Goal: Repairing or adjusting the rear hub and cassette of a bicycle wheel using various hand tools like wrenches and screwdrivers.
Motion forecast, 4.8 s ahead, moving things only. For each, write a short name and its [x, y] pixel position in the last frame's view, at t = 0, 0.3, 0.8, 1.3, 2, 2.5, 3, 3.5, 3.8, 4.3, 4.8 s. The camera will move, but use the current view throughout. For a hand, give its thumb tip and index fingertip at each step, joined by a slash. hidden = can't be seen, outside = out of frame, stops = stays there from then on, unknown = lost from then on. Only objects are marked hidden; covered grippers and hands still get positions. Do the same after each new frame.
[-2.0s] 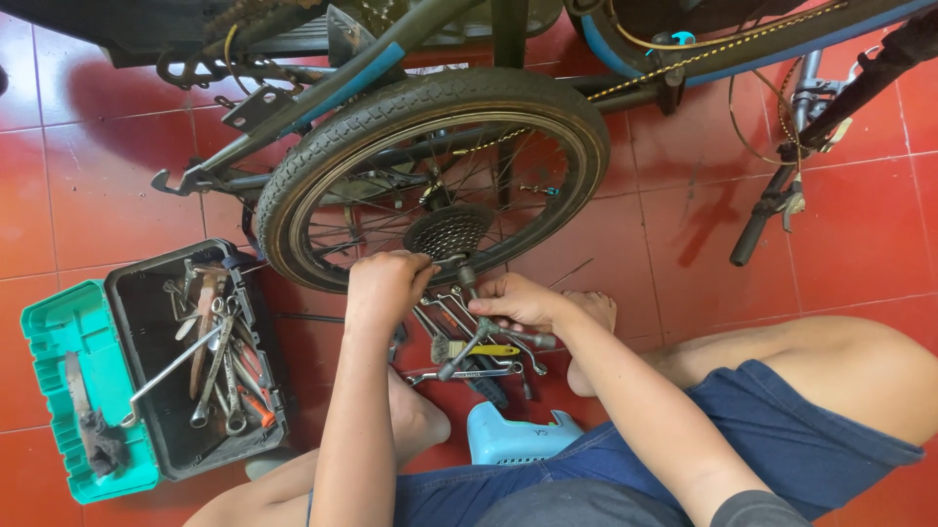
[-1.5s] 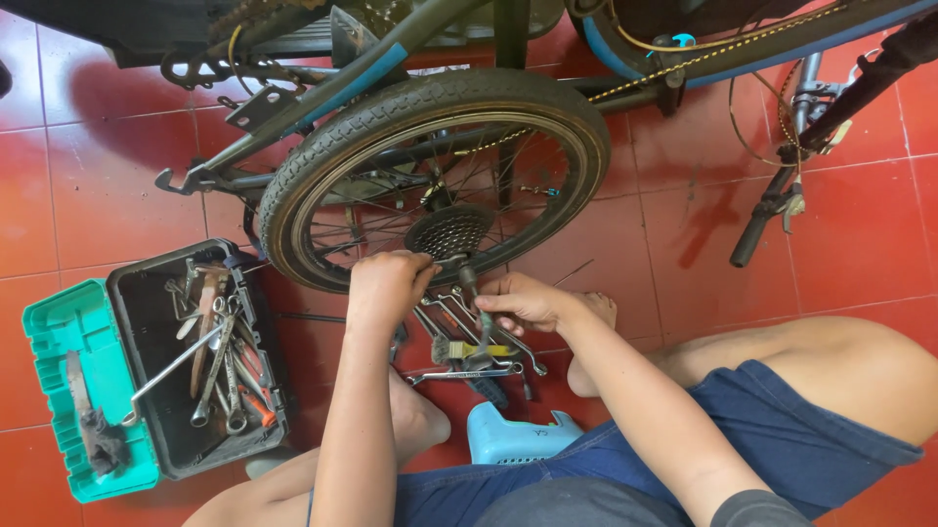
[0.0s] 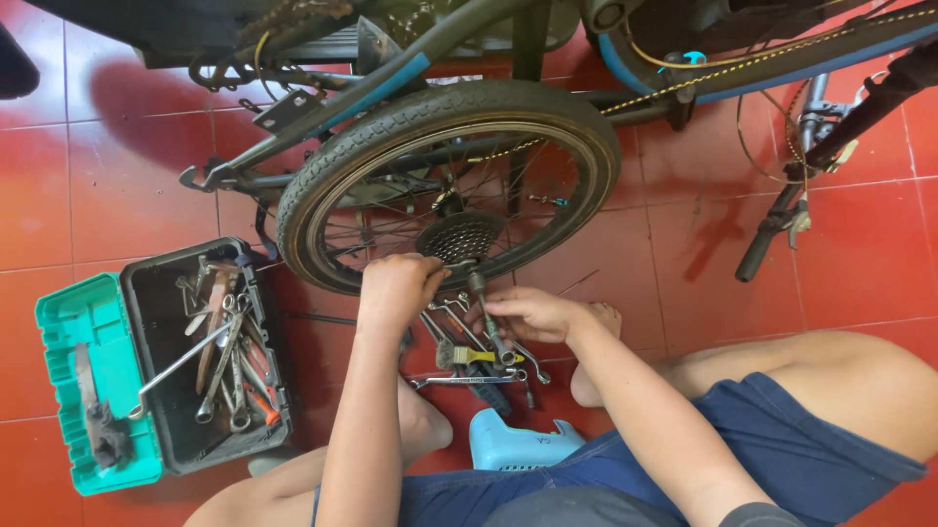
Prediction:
right hand: [483, 305]/[475, 316] [481, 313]/[496, 323] [480, 313]/[484, 325] [483, 313]/[485, 327] [483, 307]/[490, 324] [475, 310]/[483, 327] [476, 320]/[491, 328] [480, 322]/[501, 327] [479, 309]/[480, 321] [480, 318]/[494, 328] [486, 317]/[499, 327]

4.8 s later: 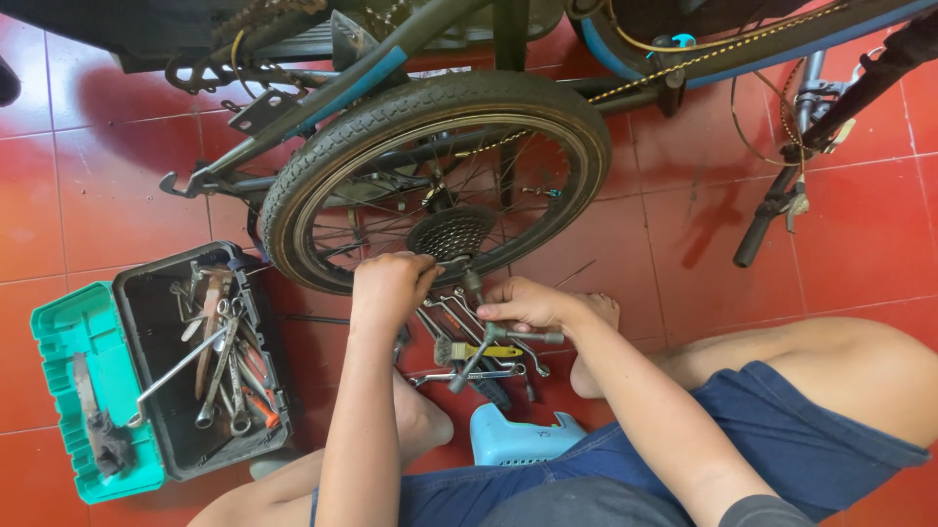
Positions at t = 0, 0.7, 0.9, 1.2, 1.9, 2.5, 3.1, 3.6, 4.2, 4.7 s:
right hand: [479, 312]/[493, 321] [471, 303]/[480, 316] [474, 305]/[484, 319] [470, 300]/[474, 311] [472, 307]/[489, 316] [476, 306]/[488, 316] stops

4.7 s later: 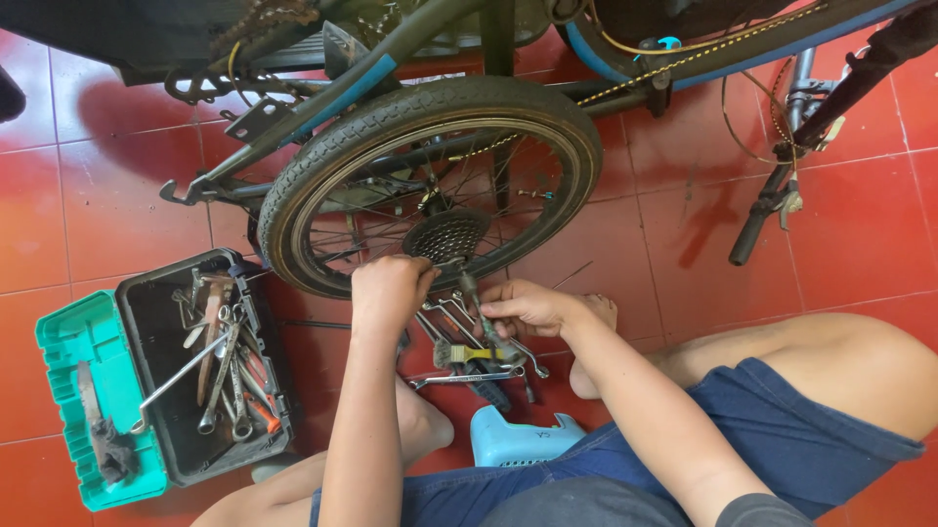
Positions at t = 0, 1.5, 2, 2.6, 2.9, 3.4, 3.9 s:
Y-shaped three-way socket wrench: [488, 331] [478, 323] [487, 312] [529, 338] [522, 337] [512, 330] [512, 330]
small silver spanner: [438, 266] [439, 266] [431, 273] [422, 318] [451, 336] hidden hidden
slim dark metal hand tool: hidden hidden hidden hidden hidden [522, 288] [562, 290]
left hand: [429, 276]/[427, 271] [430, 276]/[430, 271] [424, 286]/[422, 280] [447, 332]/[439, 333] [458, 340]/[455, 341] [454, 338]/[453, 339] [469, 351]/[467, 340]
right hand: [475, 312]/[477, 315] [465, 311]/[473, 311] [469, 309]/[472, 301] [507, 330]/[519, 338] [504, 312]/[505, 326] [515, 304]/[524, 305] [551, 306]/[568, 312]

